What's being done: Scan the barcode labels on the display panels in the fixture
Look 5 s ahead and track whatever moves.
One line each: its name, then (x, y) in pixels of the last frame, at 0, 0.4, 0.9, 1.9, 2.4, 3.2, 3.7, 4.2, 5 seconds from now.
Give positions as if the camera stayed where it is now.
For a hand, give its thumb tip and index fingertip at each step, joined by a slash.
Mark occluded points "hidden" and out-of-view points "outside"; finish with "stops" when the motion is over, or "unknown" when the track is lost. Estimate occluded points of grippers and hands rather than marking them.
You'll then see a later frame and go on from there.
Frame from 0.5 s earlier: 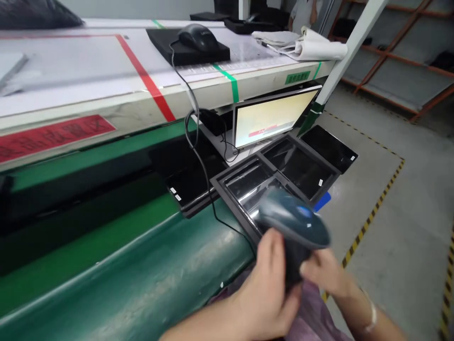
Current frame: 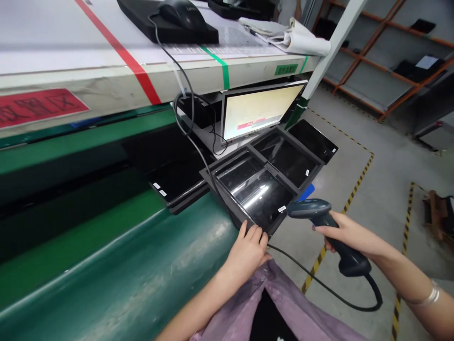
dark corded barcode scanner: (328, 227) (323, 221) (323, 219) (346, 167) (342, 162) (347, 167) (352, 175) (346, 173) (344, 168)
black foam tray with panels: (264, 175) (264, 175) (264, 175) (264, 175) (264, 175) (268, 175) (260, 164) stops
left hand: (270, 256)/(265, 235) (263, 242)/(264, 238) (269, 242)/(269, 243) (281, 215)/(281, 214) (282, 210)/(282, 211) (290, 204)/(287, 207) (281, 194)/(276, 194) stops
right hand: (314, 228)/(318, 226) (309, 221)/(314, 218) (309, 219)/(313, 215) (341, 175)/(336, 172) (339, 169)/(334, 168) (345, 172)/(342, 172) (347, 177)/(344, 180) (343, 178)/(341, 178) (342, 174)/(340, 173)

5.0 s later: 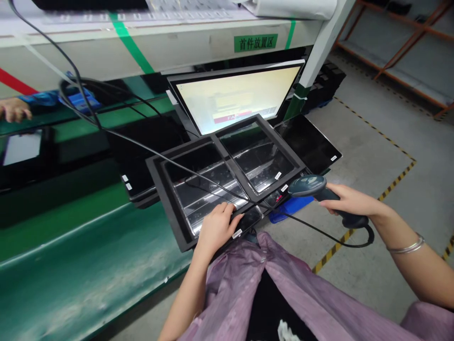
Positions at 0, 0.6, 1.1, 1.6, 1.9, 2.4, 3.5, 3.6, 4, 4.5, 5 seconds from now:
dark corded barcode scanner: (326, 195) (324, 193) (323, 193) (292, 228) (276, 243) (274, 247) (326, 237) (325, 232) (319, 209) (318, 194) (317, 194)
black foam tray with panels: (231, 170) (231, 171) (232, 172) (234, 173) (230, 175) (227, 174) (232, 168) (231, 166) (227, 158) stops
black foam tray with panels: (261, 210) (261, 210) (261, 210) (261, 210) (261, 210) (261, 210) (262, 208) (258, 206) (248, 199) (252, 191) (252, 191)
left hand: (239, 215)/(233, 214) (239, 215)/(234, 214) (239, 214)/(233, 214) (229, 208)/(230, 205) (217, 233)/(222, 219) (210, 238)/(222, 223) (244, 226)/(260, 222) (237, 223)/(255, 219) (236, 210)/(252, 202) (243, 201)/(253, 191) (242, 201)/(251, 192)
right hand: (319, 204)/(321, 200) (317, 201)/(319, 198) (315, 200)/(318, 198) (286, 236)/(286, 229) (266, 250)/(268, 243) (263, 256)/(266, 248) (316, 237)/(316, 234) (316, 233)/(317, 230) (311, 211)/(313, 209) (310, 199)/(315, 197) (310, 199)/(314, 198)

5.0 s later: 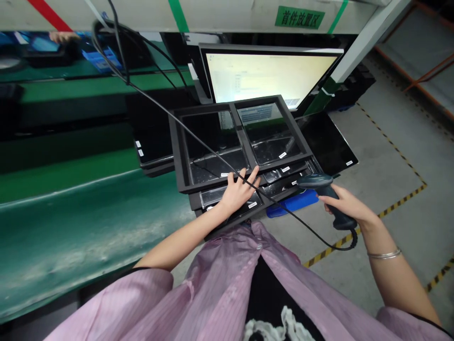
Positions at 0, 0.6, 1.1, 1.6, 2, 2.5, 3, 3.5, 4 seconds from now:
dark corded barcode scanner: (328, 194) (284, 218) (282, 219) (288, 220) (313, 230) (288, 218) (276, 219) (278, 219) (322, 206)
black foam tray with panels: (242, 138) (241, 140) (240, 139) (241, 139) (243, 139) (256, 146) stops
black foam tray with panels: (260, 180) (259, 183) (258, 182) (259, 181) (258, 180) (260, 173) (264, 171) stops
black foam tray with panels: (265, 195) (265, 195) (265, 195) (261, 194) (263, 198) (266, 189) (268, 188) stops
left hand: (250, 187)/(259, 180) (234, 209)/(245, 189) (237, 207)/(244, 190) (247, 206)/(245, 201) (252, 214)/(252, 213) (255, 209)/(246, 207) stops
right hand: (319, 198)/(323, 198) (274, 223)/(277, 218) (274, 224)/(277, 219) (280, 225)/(283, 220) (306, 233)/(307, 231) (283, 225)/(284, 220) (269, 225)/(271, 219) (271, 226)/(273, 221) (312, 209)/(313, 206)

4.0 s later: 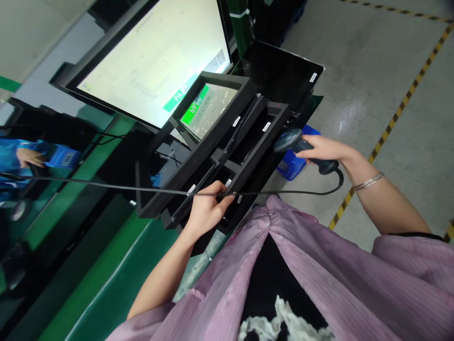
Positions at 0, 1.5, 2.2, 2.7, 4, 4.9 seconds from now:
dark corded barcode scanner: (304, 148) (306, 138) (272, 181) (275, 179) (268, 193) (297, 142)
black foam tray with panels: (190, 140) (187, 140) (193, 140) (190, 138) (179, 143) (178, 142)
left hand: (233, 195)/(224, 200) (232, 195)/(223, 200) (234, 194)/(222, 202) (232, 196)/(227, 198) (224, 204)/(239, 185) (224, 203)/(240, 184)
right hand: (295, 158)/(296, 154) (301, 150)/(301, 144) (275, 181)/(264, 173) (277, 183)/(269, 172) (266, 202)/(262, 198) (289, 146)/(296, 147)

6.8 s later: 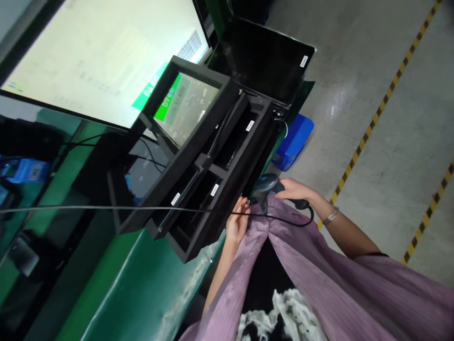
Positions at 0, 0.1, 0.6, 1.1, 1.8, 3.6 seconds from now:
dark corded barcode scanner: (277, 188) (268, 192) (258, 192) (257, 192) (284, 144) (133, 283)
black foam tray with panels: (165, 140) (163, 139) (165, 144) (165, 142) (164, 142) (194, 143)
black foam tray with panels: (203, 163) (201, 162) (198, 162) (200, 161) (201, 161) (234, 173)
black foam tray with panels: (221, 174) (218, 173) (216, 173) (217, 172) (219, 172) (246, 182)
left hand: (242, 207)/(241, 199) (241, 208)/(240, 201) (241, 216)/(241, 216) (240, 216)/(240, 215) (240, 216)/(241, 214) (147, 285)/(145, 287)
right hand: (278, 196)/(278, 193) (271, 199)/(270, 196) (262, 199)/(261, 199) (263, 198)/(260, 197) (285, 155)/(283, 153) (231, 121)/(243, 107)

